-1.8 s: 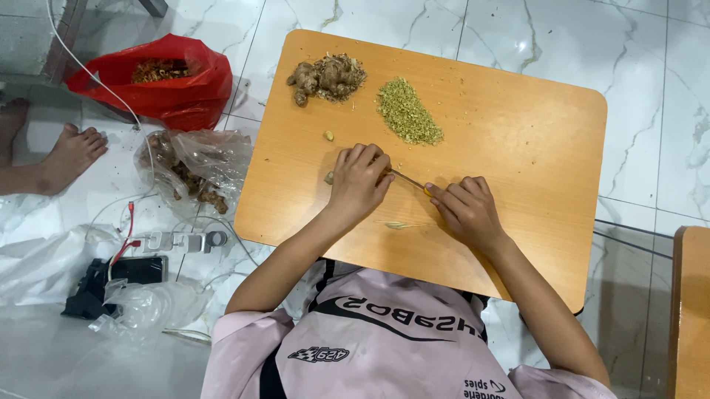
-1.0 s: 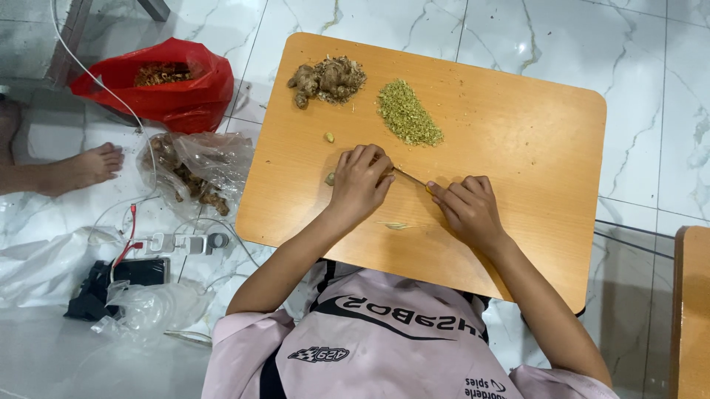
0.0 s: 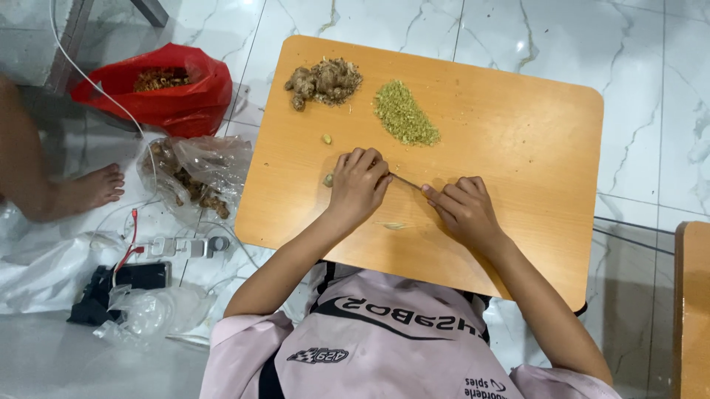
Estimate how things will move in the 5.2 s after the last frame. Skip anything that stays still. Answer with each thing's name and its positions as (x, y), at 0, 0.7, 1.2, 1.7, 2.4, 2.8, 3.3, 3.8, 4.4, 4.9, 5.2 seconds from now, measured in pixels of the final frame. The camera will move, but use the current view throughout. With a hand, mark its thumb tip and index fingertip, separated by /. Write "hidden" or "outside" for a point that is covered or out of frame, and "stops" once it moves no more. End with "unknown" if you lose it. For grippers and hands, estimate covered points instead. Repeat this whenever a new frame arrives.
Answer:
left hand: (388, 178)/(382, 179) (388, 180)/(382, 179) (388, 179)/(382, 173) (388, 178)/(382, 173) (385, 178)/(379, 177) (386, 178)/(378, 179) (386, 182)/(379, 174) (384, 180)/(377, 158) (382, 179)/(378, 155) (385, 179)/(380, 166) (386, 180)/(379, 171)

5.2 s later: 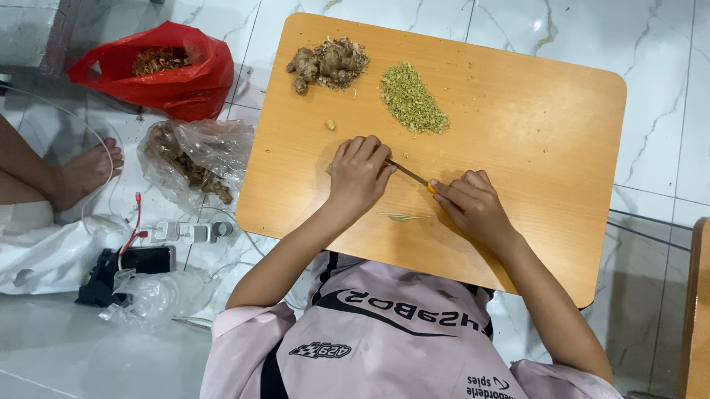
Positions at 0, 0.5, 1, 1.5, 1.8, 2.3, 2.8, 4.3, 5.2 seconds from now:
knife with yellow handle: (427, 184) (430, 184) (431, 182) (428, 186) (427, 186) (427, 186) (429, 187) (431, 184) (456, 167)
left hand: (393, 170)/(387, 160) (394, 172)/(385, 162) (392, 170)/(390, 151) (395, 169)/(388, 149) (383, 157)/(386, 156) (391, 168)/(391, 157) (393, 172)/(393, 158) (394, 171)/(396, 152) (397, 151)/(401, 123)
right hand: (436, 193)/(432, 186) (438, 191)/(435, 189) (439, 192)/(438, 183) (438, 195)/(436, 187) (436, 194)/(434, 187) (436, 194)/(434, 187) (437, 195)/(435, 188) (439, 193)/(433, 182) (464, 177)/(462, 165)

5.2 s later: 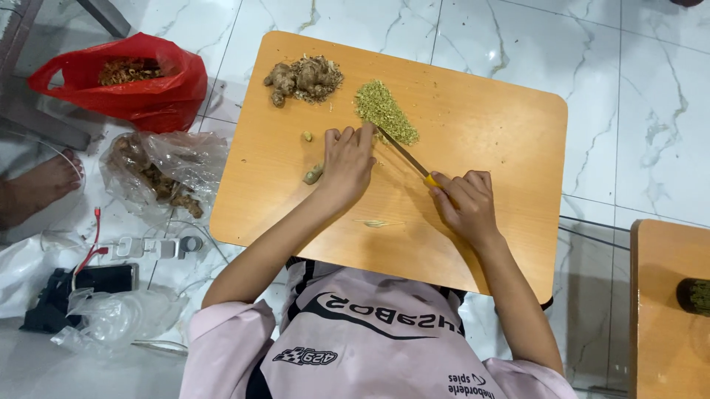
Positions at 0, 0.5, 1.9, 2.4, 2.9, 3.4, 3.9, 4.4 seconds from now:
knife with yellow handle: (426, 175) (437, 167) (430, 169) (412, 183) (422, 173) stops
left hand: (370, 161)/(373, 135) (367, 145)/(373, 133) (379, 142)/(393, 139) (355, 144)/(366, 121) (350, 150)/(364, 125) (358, 147)/(369, 126) (363, 147)/(373, 130) (390, 153)/(394, 149)

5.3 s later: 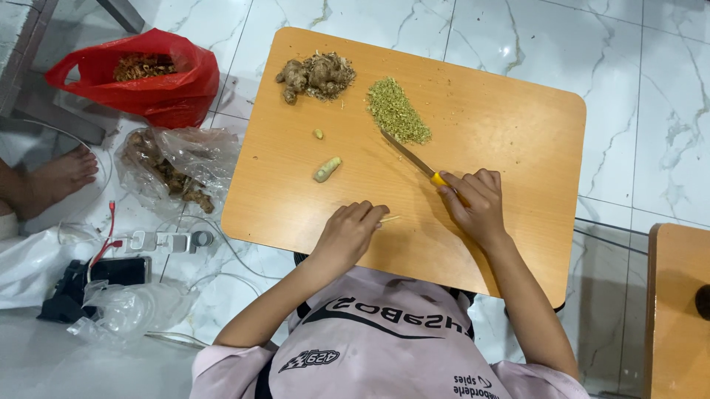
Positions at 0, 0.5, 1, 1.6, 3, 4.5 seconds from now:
knife with yellow handle: (433, 174) (432, 176) (432, 174) (428, 177) (420, 184) (420, 180)
thin ginger strips: (378, 224) hidden hidden (372, 161) hidden hidden
left hand: (378, 220)/(384, 212) (373, 209)/(382, 194) (378, 166)/(384, 149) (367, 160)/(369, 153) (371, 159)/(374, 159) (380, 174)/(377, 158)
right hand: (440, 184)/(439, 174) (440, 184)/(439, 174) (440, 183)/(438, 173) (436, 186)/(436, 175) (429, 194)/(428, 184) (428, 191)/(429, 181)

